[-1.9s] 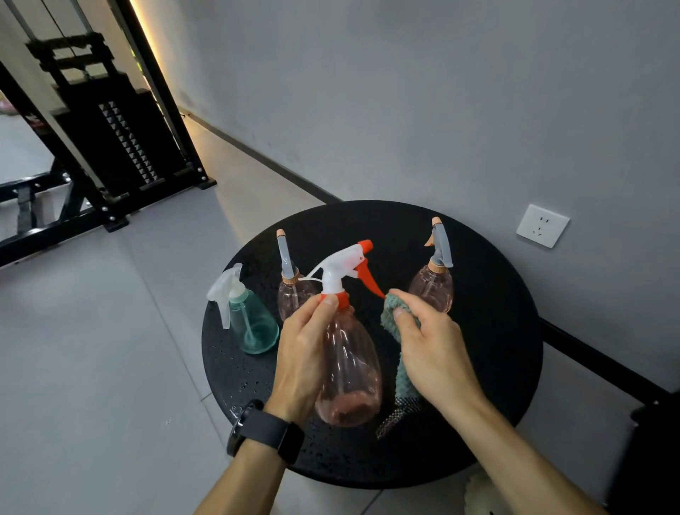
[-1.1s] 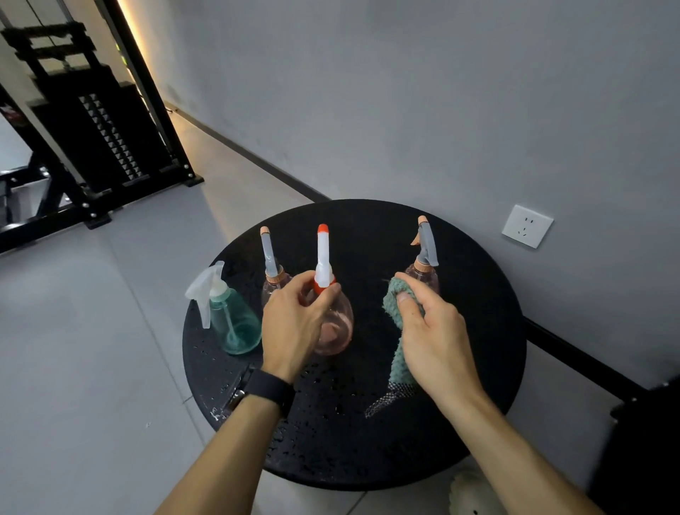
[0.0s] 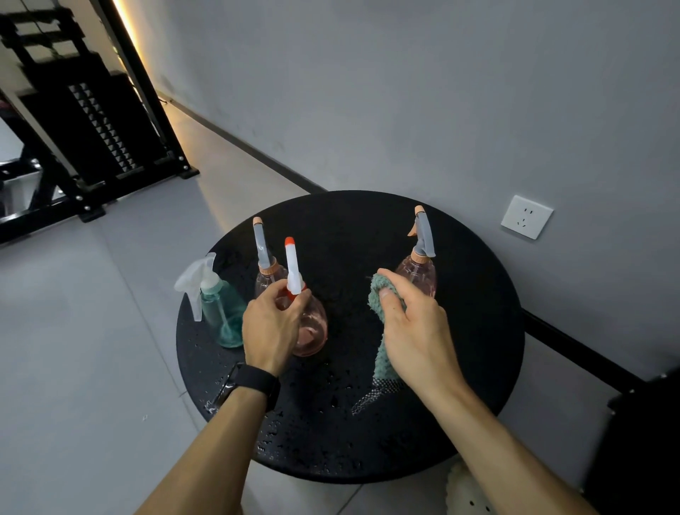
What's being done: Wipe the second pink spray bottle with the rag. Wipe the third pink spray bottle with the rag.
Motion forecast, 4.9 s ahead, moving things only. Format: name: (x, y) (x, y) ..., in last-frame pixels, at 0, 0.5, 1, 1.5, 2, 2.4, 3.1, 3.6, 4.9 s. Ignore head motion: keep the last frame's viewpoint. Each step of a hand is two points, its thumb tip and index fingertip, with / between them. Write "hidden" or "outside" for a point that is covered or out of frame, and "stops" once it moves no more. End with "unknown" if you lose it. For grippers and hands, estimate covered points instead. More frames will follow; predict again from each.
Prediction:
pink spray bottle with white and red head: (304, 314) (275, 327) stops
pink spray bottle with grey and peach head: (418, 270) (418, 270) (418, 270) (418, 270) (418, 270) (418, 270) (417, 274) (413, 275) (346, 314)
green rag: (384, 331) (369, 334) (365, 335) (358, 310) (378, 318) (405, 307) (468, 292) (468, 291) (370, 318)
left hand: (304, 286)/(296, 281) (272, 301)/(261, 290) (270, 303)/(254, 290) (272, 311)/(252, 294) (258, 325)/(232, 299) (292, 285)/(274, 262) (429, 258)/(411, 252) (431, 256)/(416, 249) (371, 262)/(366, 283)
right hand: (389, 284)/(378, 262) (372, 289)/(362, 266) (369, 290)/(360, 266) (365, 311)/(355, 269) (387, 324)/(379, 279) (419, 311)/(413, 269) (473, 302)/(480, 268) (476, 299)/(477, 270) (329, 357)/(345, 276)

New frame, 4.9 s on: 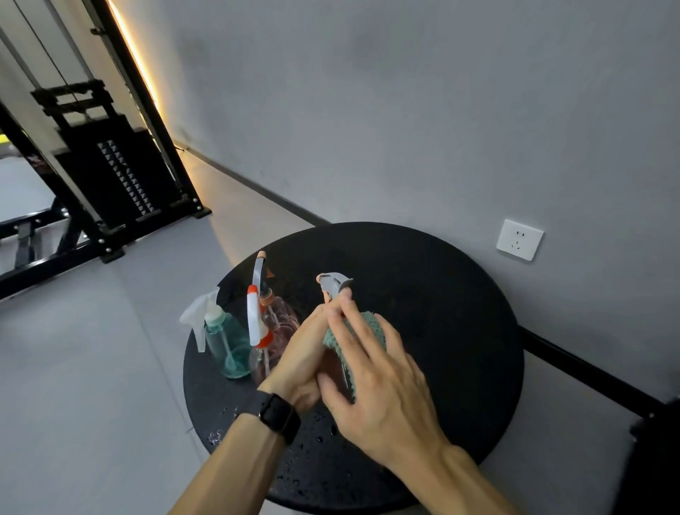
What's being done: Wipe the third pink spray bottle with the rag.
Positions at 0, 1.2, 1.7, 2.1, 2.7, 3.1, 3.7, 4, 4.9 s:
pink spray bottle with grey and peach head: (338, 340) (337, 317) (343, 316) (346, 312) (343, 317) (349, 336) (350, 341) (345, 332) (338, 331)
green rag: (355, 342) (326, 327) (323, 327) (329, 311) (325, 327) (353, 347) (358, 357) (354, 363) (345, 366)
left hand: (355, 290)/(354, 310) (328, 299)/(360, 305) (323, 295)/(366, 308) (333, 305)/(367, 297) (332, 302)/(365, 308) (344, 311)/(374, 310) (342, 308)/(376, 312) (339, 306)/(367, 303) (335, 304)/(358, 306)
right hand: (318, 380)/(331, 303) (322, 336)/(324, 292) (324, 338)/(327, 292) (331, 315)/(335, 275) (329, 331)/(330, 288) (345, 312)/(351, 271) (351, 309)/(356, 270) (350, 321)/(356, 279) (344, 330)/(353, 287)

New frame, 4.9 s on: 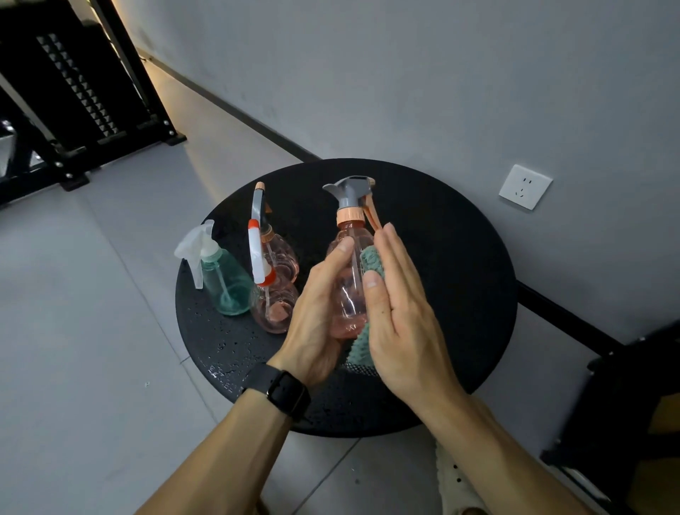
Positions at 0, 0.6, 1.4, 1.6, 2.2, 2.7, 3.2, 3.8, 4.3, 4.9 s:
pink spray bottle with grey and peach head: (353, 271) (371, 285) (372, 285) (360, 274) (372, 280) (364, 274) (368, 272) (369, 277) (354, 274) (355, 278)
green rag: (369, 307) (388, 297) (388, 297) (380, 303) (391, 295) (383, 305) (392, 307) (394, 296) (381, 306) (380, 287)
left hand: (358, 242)/(379, 245) (380, 266)/(389, 274) (380, 262)/(387, 263) (359, 248)/(369, 251) (391, 269)/(387, 268) (363, 254)/(377, 264) (380, 257)/(386, 264) (381, 259)/(395, 265) (351, 247)/(376, 253) (336, 247)/(402, 252)
right hand: (370, 270)/(379, 224) (389, 246)/(393, 209) (392, 248)/(392, 212) (384, 257)/(388, 221) (397, 245)/(394, 208) (385, 256)/(387, 217) (398, 260)/(400, 221) (397, 242)/(396, 206) (388, 255)/(383, 224) (392, 249)/(396, 205)

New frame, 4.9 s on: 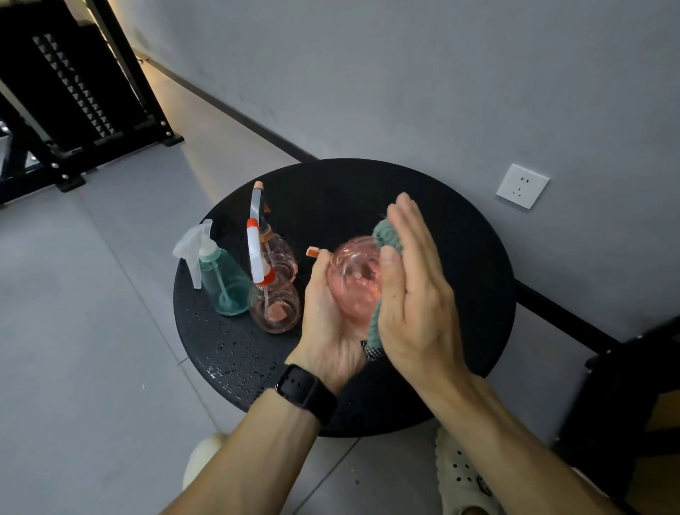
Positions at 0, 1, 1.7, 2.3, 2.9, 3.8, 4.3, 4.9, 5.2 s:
pink spray bottle with grey and peach head: (355, 276) (349, 281) (355, 263) (367, 270) (394, 299) (401, 308) (396, 328) (370, 306) (365, 307)
green rag: (380, 285) (365, 256) (391, 289) (397, 296) (416, 257) (409, 242) (380, 254) (346, 266) (341, 271)
left hand: (335, 246)/(402, 250) (342, 255)/(391, 250) (341, 240)/(383, 250) (375, 250)/(398, 257) (403, 290)/(414, 273) (415, 305)/(420, 283) (408, 276)/(414, 281) (375, 317)/(369, 288) (353, 305)/(330, 275)
right hand: (391, 246)/(396, 203) (347, 269)/(348, 222) (391, 247)/(394, 199) (389, 246)/(383, 200) (430, 207)/(434, 167) (413, 226)/(402, 185) (384, 238)/(372, 202) (356, 260)/(337, 216) (357, 268)/(330, 227)

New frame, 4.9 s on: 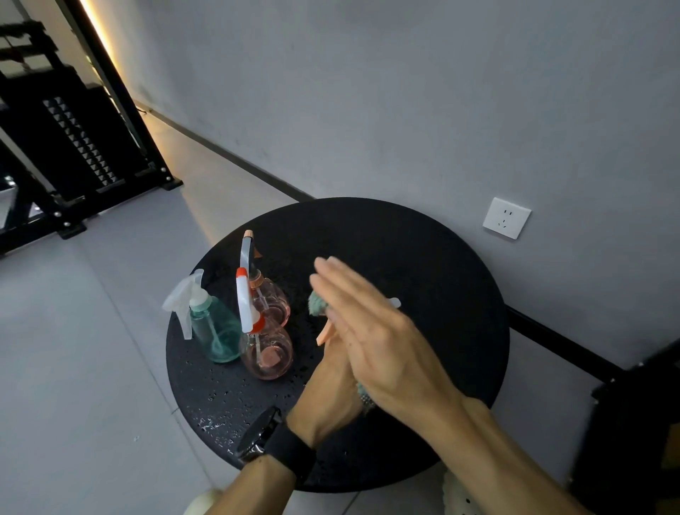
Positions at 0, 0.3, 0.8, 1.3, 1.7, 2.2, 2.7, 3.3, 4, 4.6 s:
pink spray bottle with grey and peach head: (359, 350) (355, 351) (362, 350) (364, 353) (358, 361) (364, 355) (362, 350) (367, 373) (356, 376) (349, 370)
green rag: (328, 317) (324, 321) (352, 325) (384, 328) (392, 332) (392, 331) (375, 336) (366, 321) (369, 299) (383, 321)
left hand: (365, 362)/(358, 332) (342, 349)/(320, 320) (374, 334)/(370, 340) (372, 322)/(371, 329) (384, 321)/(368, 330) (384, 315)/(381, 325) (358, 306)/(369, 298) (362, 300)/(362, 310) (347, 311)/(366, 313) (341, 309)/(359, 304)
right hand: (338, 310)/(318, 270) (341, 317)/(313, 279) (358, 305)/(343, 270) (382, 295)/(368, 264) (392, 285)/(378, 258) (393, 278)/(379, 254) (374, 287)/(357, 265) (359, 286)/(348, 253) (373, 286)/(364, 255) (386, 283)/(379, 254)

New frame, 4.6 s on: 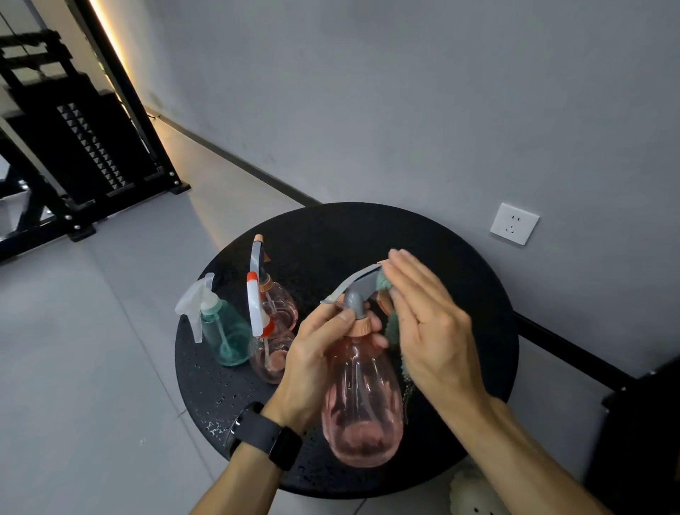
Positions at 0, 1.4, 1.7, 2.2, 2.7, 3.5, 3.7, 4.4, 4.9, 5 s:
pink spray bottle with grey and peach head: (361, 375) (334, 296) (334, 298) (333, 298) stops
green rag: (394, 326) (386, 315) (380, 318) (378, 318) (375, 332) (341, 349) (341, 371) (366, 440) (418, 425) (422, 418)
left hand: (354, 314)/(370, 309) (335, 267)/(331, 263) (333, 270)/(327, 265) (338, 279)/(313, 259) (349, 291)/(367, 301) (334, 325)/(347, 325) (329, 336)/(343, 337) (351, 415)/(351, 397) (401, 393)/(400, 382) (406, 387)/(405, 378)
right hand: (398, 288)/(390, 260) (390, 295)/(386, 270) (384, 296)/(379, 273) (381, 296)/(377, 273) (376, 305)/(370, 278) (344, 343)/(363, 291) (349, 356)/(342, 336) (386, 404)/(371, 401) (429, 387)/(420, 390) (430, 382)/(422, 383)

